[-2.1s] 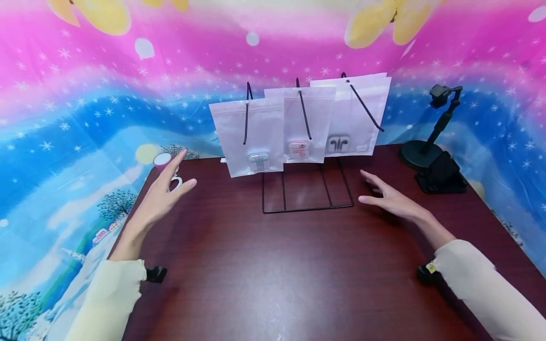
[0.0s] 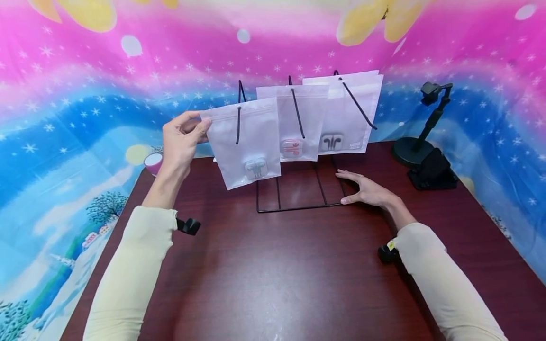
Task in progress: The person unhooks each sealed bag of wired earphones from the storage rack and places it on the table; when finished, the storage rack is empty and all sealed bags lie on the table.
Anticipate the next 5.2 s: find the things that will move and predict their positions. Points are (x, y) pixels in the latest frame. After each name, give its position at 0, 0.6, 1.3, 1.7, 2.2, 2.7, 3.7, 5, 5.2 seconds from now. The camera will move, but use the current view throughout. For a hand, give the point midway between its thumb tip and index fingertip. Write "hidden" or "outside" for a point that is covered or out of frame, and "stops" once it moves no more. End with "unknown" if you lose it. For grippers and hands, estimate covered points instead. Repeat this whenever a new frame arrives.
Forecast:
white sealed bag with blue earphones: (245, 142) (244, 159) (242, 178) (236, 191) (222, 202) (221, 200) (230, 212) (257, 214) (257, 214)
left hand: (207, 117) (204, 132) (196, 152) (186, 162) (173, 174) (179, 168) (198, 179) (212, 159) (219, 149)

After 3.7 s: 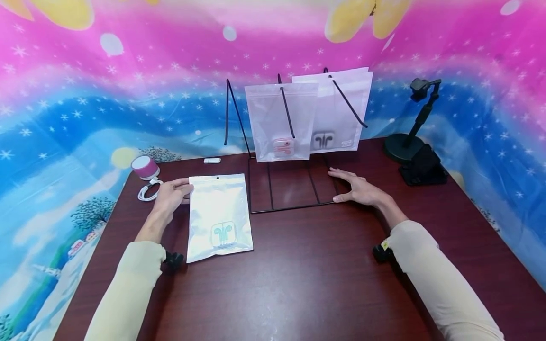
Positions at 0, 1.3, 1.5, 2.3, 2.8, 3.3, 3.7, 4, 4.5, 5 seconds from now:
white sealed bag with blue earphones: (219, 216) (242, 223) stops
white sealed bag with pink earphones: (282, 122) (282, 122) (282, 122) (282, 122) (285, 125) (286, 138) (291, 156) (293, 166) (294, 181) (265, 206)
left hand: (188, 181) (201, 160) (208, 151) (247, 98) (254, 101) (256, 116) (256, 134) (257, 142) (252, 155) (220, 187)

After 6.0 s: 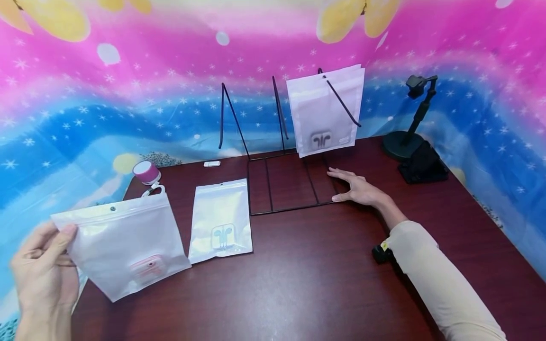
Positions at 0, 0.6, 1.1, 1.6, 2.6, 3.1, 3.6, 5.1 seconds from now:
white sealed bag with pink earphones: (128, 244) (141, 243) (148, 243) (158, 245) (150, 248) stops

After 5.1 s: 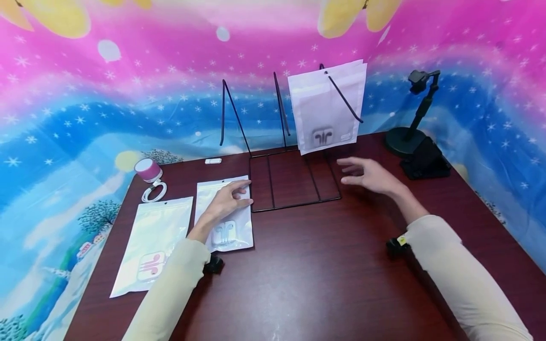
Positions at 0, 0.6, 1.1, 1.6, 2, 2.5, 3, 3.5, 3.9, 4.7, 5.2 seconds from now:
white sealed bag with black earphones: (328, 108) (328, 108) (329, 110) (330, 116) (338, 127) (350, 145) (360, 159) (374, 173) (386, 180) (384, 186) (381, 192)
right hand: (336, 169) (369, 83) (360, 77) (354, 85) (363, 93) (378, 113) (392, 123) (408, 135) (415, 141) (397, 143) (389, 153)

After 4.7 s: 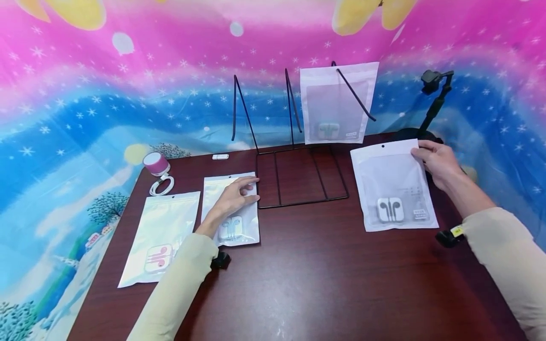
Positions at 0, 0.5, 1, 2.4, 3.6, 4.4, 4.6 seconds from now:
white sealed bag with black earphones: (392, 187) (389, 192) (387, 194) (387, 199) stops
white sealed bag with mint green earphones: (338, 104) (338, 104) (338, 104) (338, 104) (346, 115) (367, 146) (372, 151)
right hand: (407, 143) (398, 154) (396, 156) (379, 83) (369, 78) (398, 110) (404, 115)

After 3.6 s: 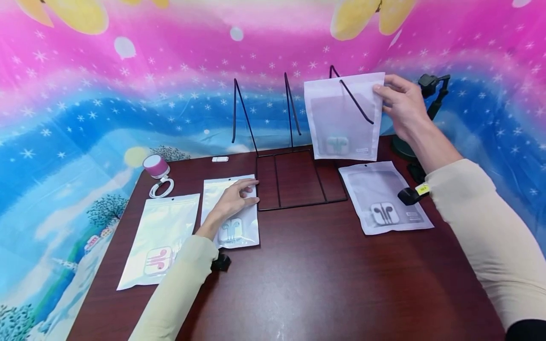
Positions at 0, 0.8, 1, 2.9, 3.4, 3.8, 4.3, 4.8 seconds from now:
white sealed bag with mint green earphones: (345, 117) (365, 148) (370, 153) hidden hidden hidden (463, 224) (463, 224)
right hand: (367, 82) (395, 113) (401, 118) unknown

